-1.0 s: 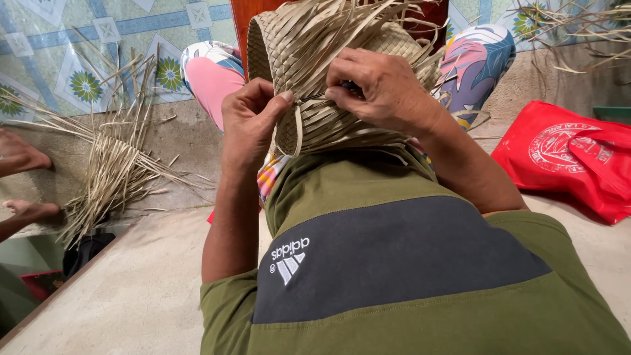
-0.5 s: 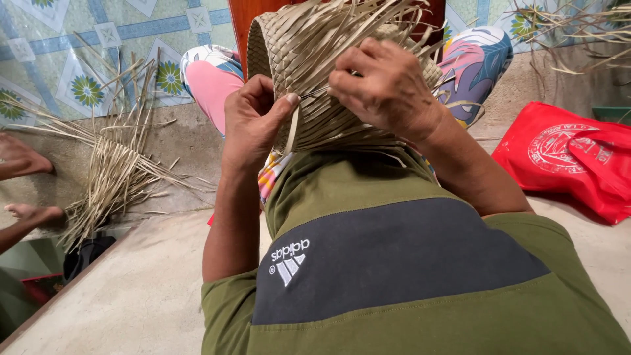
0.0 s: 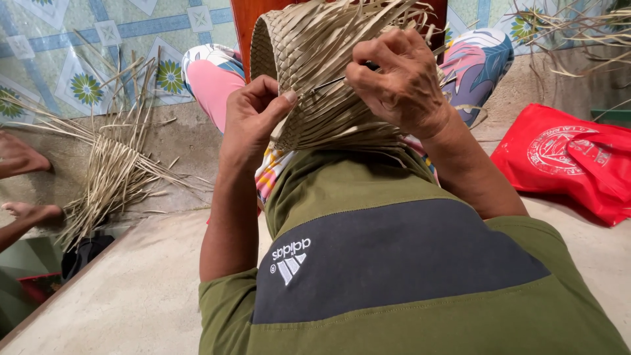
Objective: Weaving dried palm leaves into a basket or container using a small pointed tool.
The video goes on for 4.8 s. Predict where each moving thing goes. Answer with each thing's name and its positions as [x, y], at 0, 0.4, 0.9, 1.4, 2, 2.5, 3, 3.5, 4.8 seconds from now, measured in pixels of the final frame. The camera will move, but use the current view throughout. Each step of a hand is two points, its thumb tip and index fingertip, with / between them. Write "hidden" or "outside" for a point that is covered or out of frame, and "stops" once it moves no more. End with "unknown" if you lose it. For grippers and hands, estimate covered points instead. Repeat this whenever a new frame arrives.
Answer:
small pointed metal tool with dark handle: [347, 77] [341, 84] [333, 93] [325, 103] [321, 103] [320, 102] [333, 88] [386, 59] [333, 65]
left hand: [290, 99]/[283, 101] [300, 108]/[299, 103] [296, 108]/[297, 104] [303, 114]/[302, 111] [289, 107]/[280, 112] [287, 110]/[281, 114] [287, 98]/[271, 95] [289, 105]/[286, 87] [305, 85]/[306, 75]
right hand: [347, 67]/[353, 76] [349, 74]/[355, 81] [372, 66]/[381, 64] [314, 91]/[315, 89] [309, 84]/[313, 86] [306, 86]/[308, 87] [315, 73]/[319, 77] [375, 36]/[371, 37] [340, 64]/[336, 53]

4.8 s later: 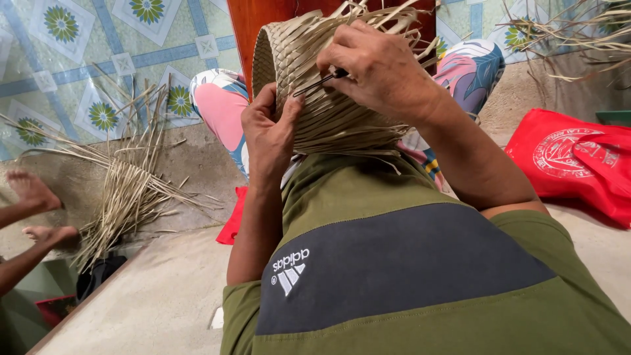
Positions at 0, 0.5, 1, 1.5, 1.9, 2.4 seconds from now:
partly woven palm leaf basket: [340, 84] [328, 74] [327, 73] [331, 90] stops
small pointed metal tool with dark handle: [325, 79] [324, 129] [282, 132] [306, 84] [325, 90] [326, 90]
left hand: [299, 99]/[300, 89] [295, 119]/[291, 106] [303, 119]/[283, 89] [269, 102]/[279, 91] [271, 99]/[263, 75] [275, 102]/[264, 79]
right hand: [332, 78]/[327, 68] [327, 107]/[334, 102] [290, 131]/[263, 123] [314, 77]/[307, 74] [330, 83]/[320, 85] [330, 81]/[323, 89]

